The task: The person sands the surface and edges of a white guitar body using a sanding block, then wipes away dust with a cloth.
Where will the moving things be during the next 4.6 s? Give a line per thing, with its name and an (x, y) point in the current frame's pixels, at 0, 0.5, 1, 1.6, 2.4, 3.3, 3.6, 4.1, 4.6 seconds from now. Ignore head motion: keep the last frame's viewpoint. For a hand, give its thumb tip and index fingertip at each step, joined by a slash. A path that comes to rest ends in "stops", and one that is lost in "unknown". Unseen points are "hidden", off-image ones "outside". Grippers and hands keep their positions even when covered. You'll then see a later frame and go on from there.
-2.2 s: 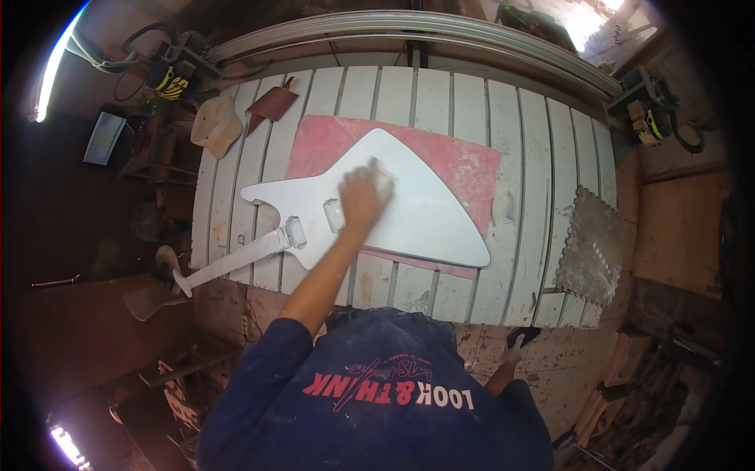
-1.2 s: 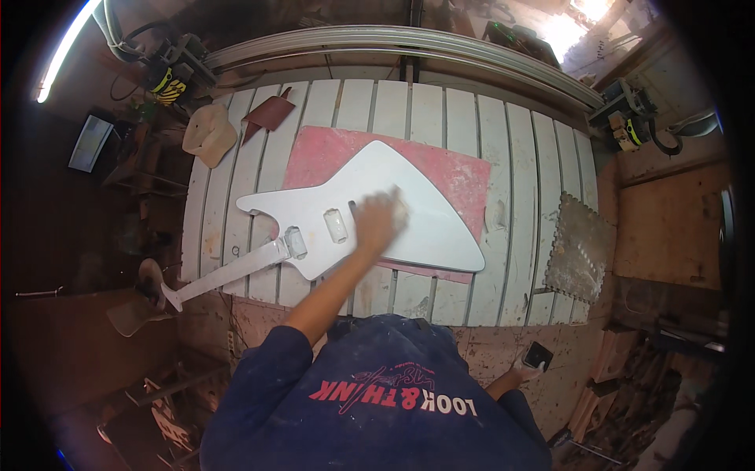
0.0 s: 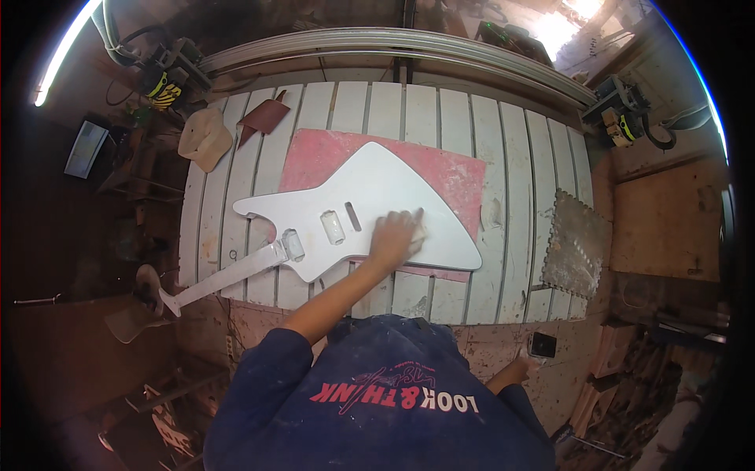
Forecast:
pale sanding block: (415, 233) (420, 229) (412, 220) (375, 181) (412, 224) (408, 221) (387, 194) (427, 240) (425, 241)
dark smartphone: hidden hidden hidden hidden (542, 349) (520, 341) (526, 349) (525, 340) (521, 340)
left hand: (414, 234)/(411, 202) (416, 225)/(411, 195) (408, 221)/(401, 190) (385, 188)/(369, 160) (413, 229)/(410, 195) (413, 225)/(409, 192) (394, 203)/(382, 173) (425, 241)/(425, 211) (422, 238)/(420, 205)

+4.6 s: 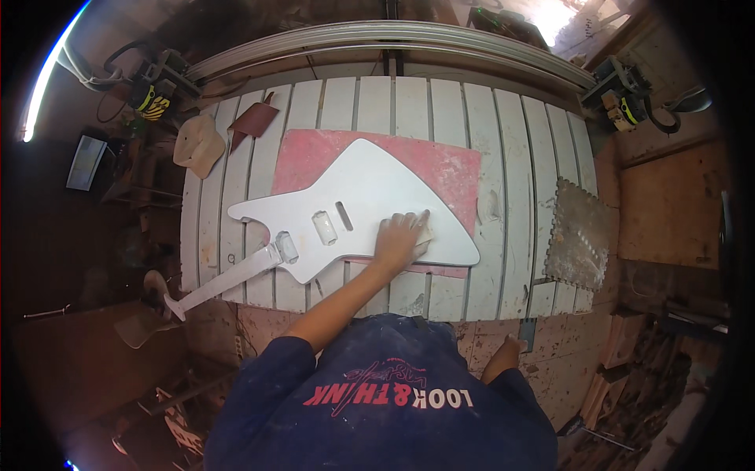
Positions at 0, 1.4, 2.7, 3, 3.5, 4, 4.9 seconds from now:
pale sanding block: (421, 237) (374, 169) (366, 172) (416, 236) (420, 226) (404, 218) (384, 188)
dark smartphone: (527, 333) (521, 333) (509, 331) (523, 333) hidden hidden hidden
left hand: (418, 234)/(415, 199) (392, 181)/(376, 152) (378, 176)/(360, 148) (418, 241)/(417, 206) (421, 231)/(418, 197) (406, 225)/(399, 191) (399, 203)/(387, 172)
right hand: (529, 339)/(521, 335) (524, 346)/(514, 345) (511, 342)/(505, 337) (517, 336)/(513, 338) unknown

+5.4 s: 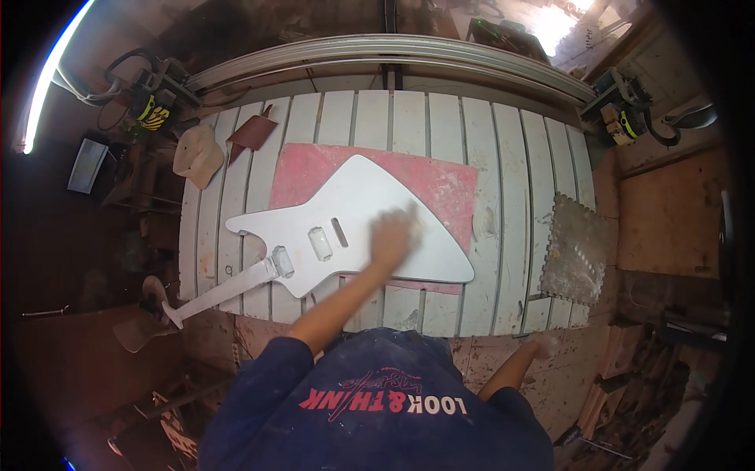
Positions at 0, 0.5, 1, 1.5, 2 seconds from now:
pale sanding block: (413, 228) (422, 242) (410, 211) (435, 261) (439, 246)
left hand: (415, 238)/(410, 206) (419, 241)/(417, 209) (409, 217)/(403, 195) (426, 261)/(432, 244) (358, 228)/(335, 204)
right hand: (546, 333)/(544, 341) (472, 247)/(483, 237) (493, 257)/(501, 251) (450, 256)/(432, 242) (433, 250)/(440, 222)

